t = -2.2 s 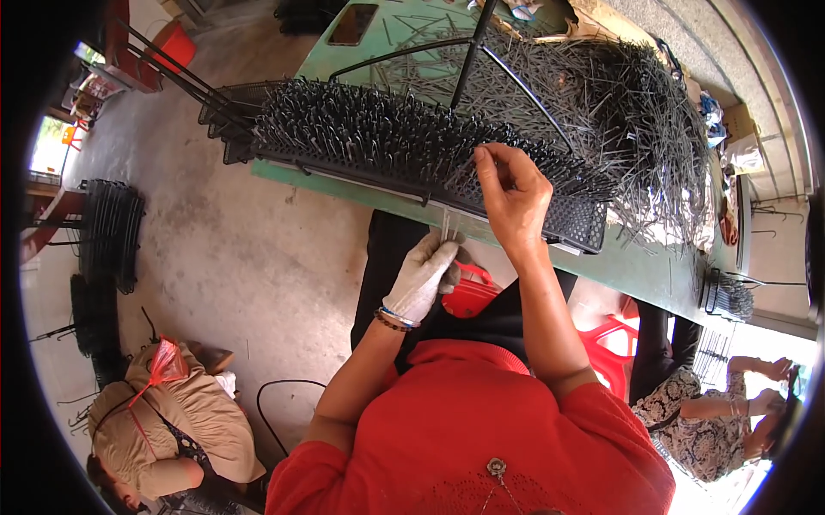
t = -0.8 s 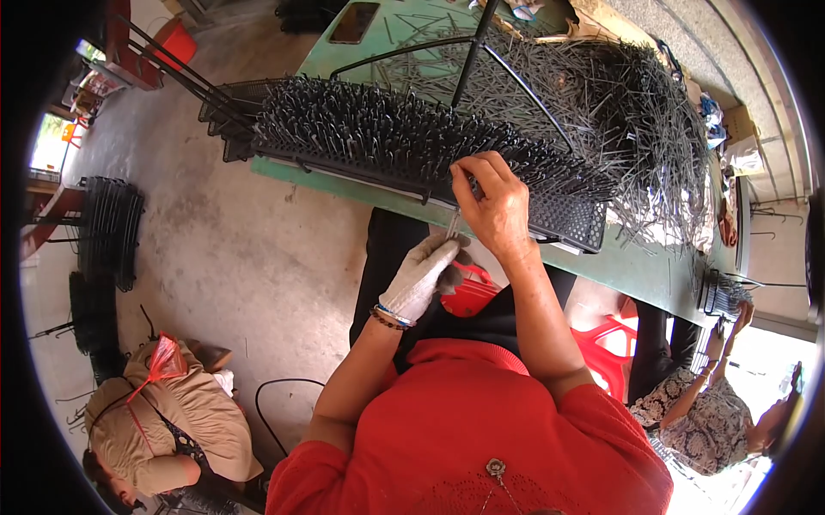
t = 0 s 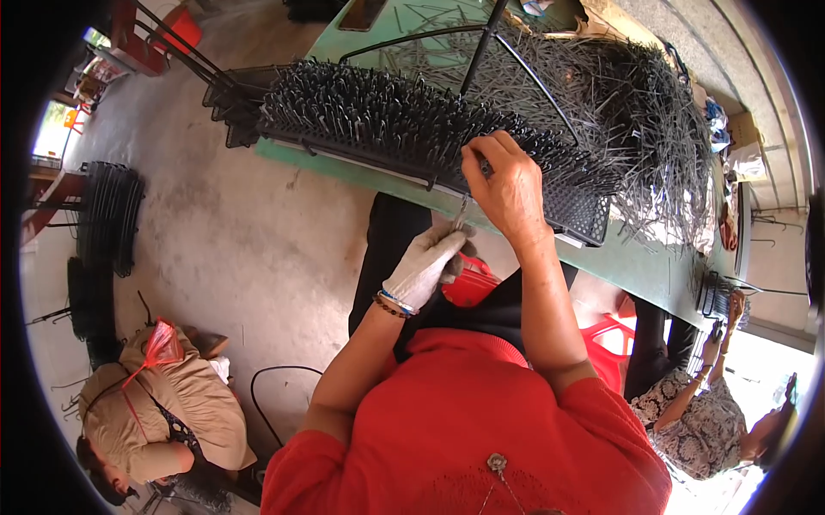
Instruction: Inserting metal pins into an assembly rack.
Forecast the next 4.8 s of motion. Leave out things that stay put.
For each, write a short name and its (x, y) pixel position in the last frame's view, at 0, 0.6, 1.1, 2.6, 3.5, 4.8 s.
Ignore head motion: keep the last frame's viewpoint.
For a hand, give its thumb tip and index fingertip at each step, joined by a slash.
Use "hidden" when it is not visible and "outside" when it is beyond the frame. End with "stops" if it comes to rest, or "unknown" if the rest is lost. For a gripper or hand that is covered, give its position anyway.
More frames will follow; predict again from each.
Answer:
right hand: (473, 153)/(475, 148) (467, 142)/(469, 137) (469, 136)/(468, 125) (473, 191)/(475, 184) (506, 137)/(504, 140) (475, 145)/(482, 136)

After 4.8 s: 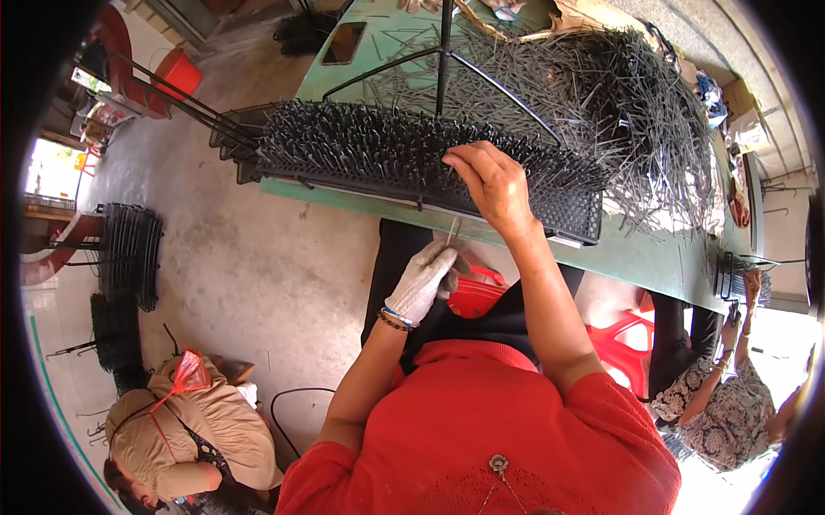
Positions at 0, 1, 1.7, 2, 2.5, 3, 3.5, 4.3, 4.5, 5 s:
right hand: (451, 162)/(456, 153) (450, 173)/(451, 161) (447, 171)/(450, 162) (445, 173)/(451, 165) (447, 174)/(455, 169) (446, 176)/(454, 171) (447, 176)/(453, 169) (456, 173)/(460, 163) stops

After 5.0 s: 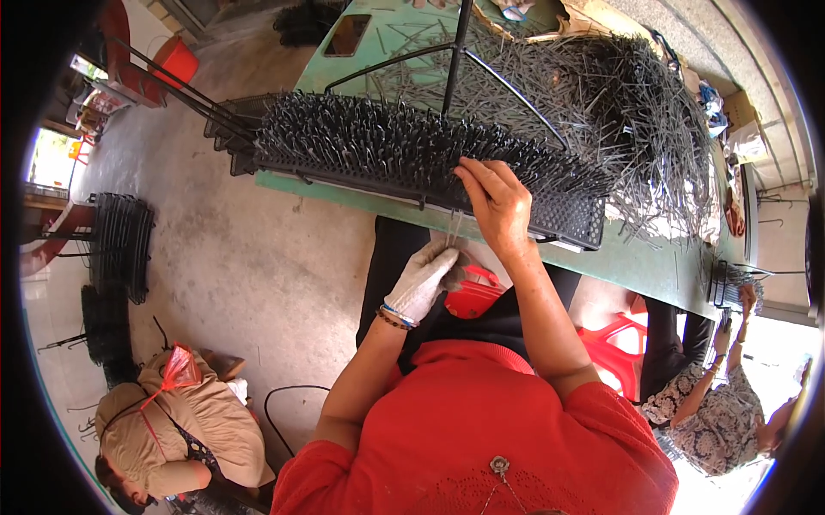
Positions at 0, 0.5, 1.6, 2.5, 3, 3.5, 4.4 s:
small bunch of metal pins: (454, 228) (457, 233) (470, 223) (469, 225) (467, 225) (465, 221) hidden
left hand: (452, 252)/(462, 245) (455, 255)/(465, 251) (473, 244)/(484, 241) (466, 248)/(477, 246) (465, 247)/(475, 244) (465, 244)/(477, 239) (467, 232)/(475, 211)
right hand: (463, 174)/(466, 161) (458, 182)/(462, 170) (505, 161)/(508, 151) (485, 166)/(488, 153) (481, 174)/(484, 162) (479, 193)/(482, 178) (502, 170)/(505, 161)

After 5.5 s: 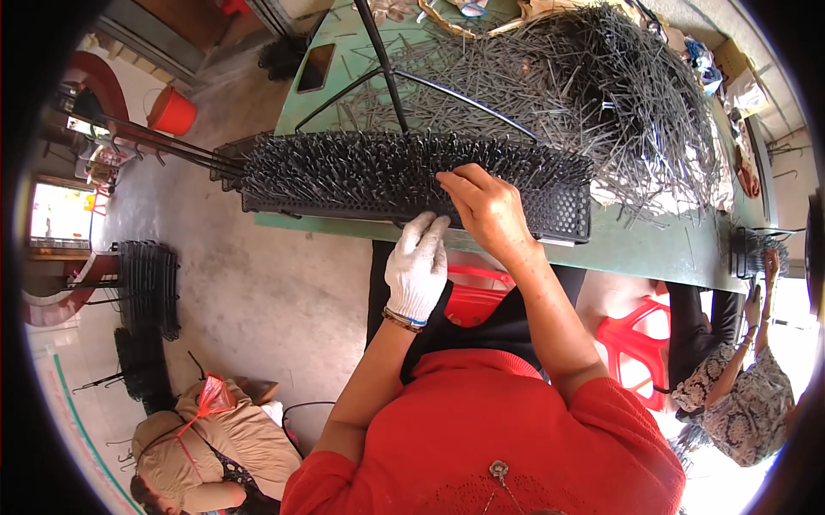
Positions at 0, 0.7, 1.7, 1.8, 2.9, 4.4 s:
left hand: (437, 243)/(445, 219) (437, 242)/(445, 217) (438, 242)/(446, 218) (437, 243)/(446, 218) (497, 133)/(491, 117) (487, 94)/(467, 67)
right hand: (453, 190)/(446, 178) (464, 189)/(451, 176) (525, 171)/(524, 157) (544, 171)/(545, 156) (589, 215)/(593, 207) (587, 219)/(589, 211)

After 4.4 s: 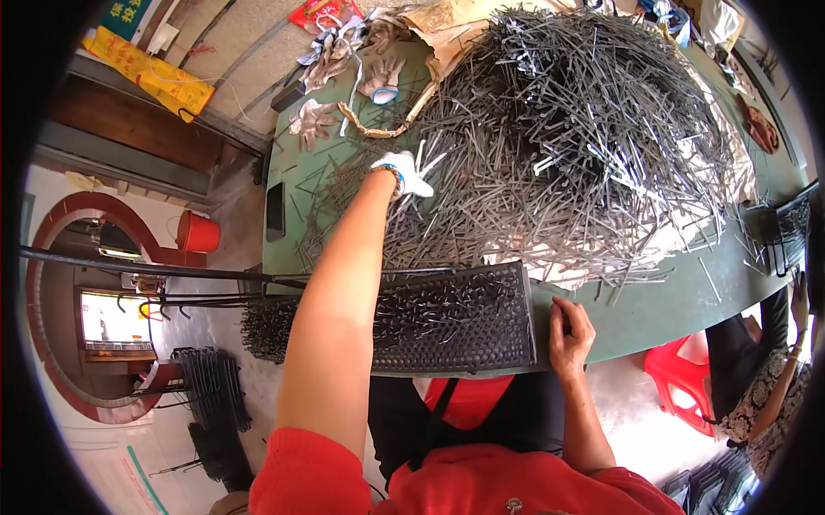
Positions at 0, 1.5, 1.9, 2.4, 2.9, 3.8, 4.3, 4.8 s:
large bundle of metal pins: (420, 167) (422, 175) (390, 137) (399, 130) (395, 130) (377, 103) (471, 94) (509, 154)
left hand: (425, 192)/(402, 164) (416, 191)/(406, 186) (403, 152)/(398, 146) (420, 134)/(403, 120) (427, 128)/(401, 120) (380, 80)/(391, 81) (454, 67)/(472, 76) (496, 131)/(525, 157)
right hand: (557, 308)/(558, 299) (556, 307)/(557, 298) (556, 308)/(557, 299) (555, 310)/(556, 301) (556, 312)/(557, 303) (554, 311)/(554, 301) (580, 279)/(589, 260) (515, 186)/(556, 154)

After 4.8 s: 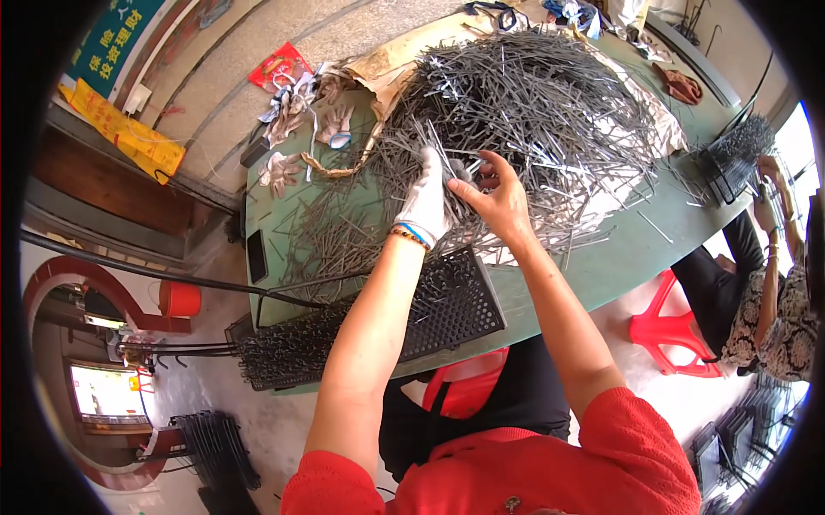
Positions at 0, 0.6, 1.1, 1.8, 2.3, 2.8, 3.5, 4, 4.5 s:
large bundle of metal pins: (442, 165) (437, 172) (484, 182) (498, 354) (460, 379) (449, 382) (455, 374) (457, 373) (462, 372)
left hand: (428, 148)/(456, 164) (453, 172)/(457, 178) (512, 186)/(504, 178) (517, 359)/(521, 351) (476, 392)/(482, 382) (464, 390)/(469, 388) (469, 384)/(473, 377) (475, 389)/(471, 363) (478, 385)/(482, 367)
right hand: (450, 186)/(481, 157) (471, 191)/(473, 185) (531, 186)/(508, 174) (523, 289)/(510, 273) (482, 325)/(477, 318) (481, 303)/(478, 305) (456, 265)/(459, 258) (441, 300)/(444, 287) (476, 266)/(477, 259)

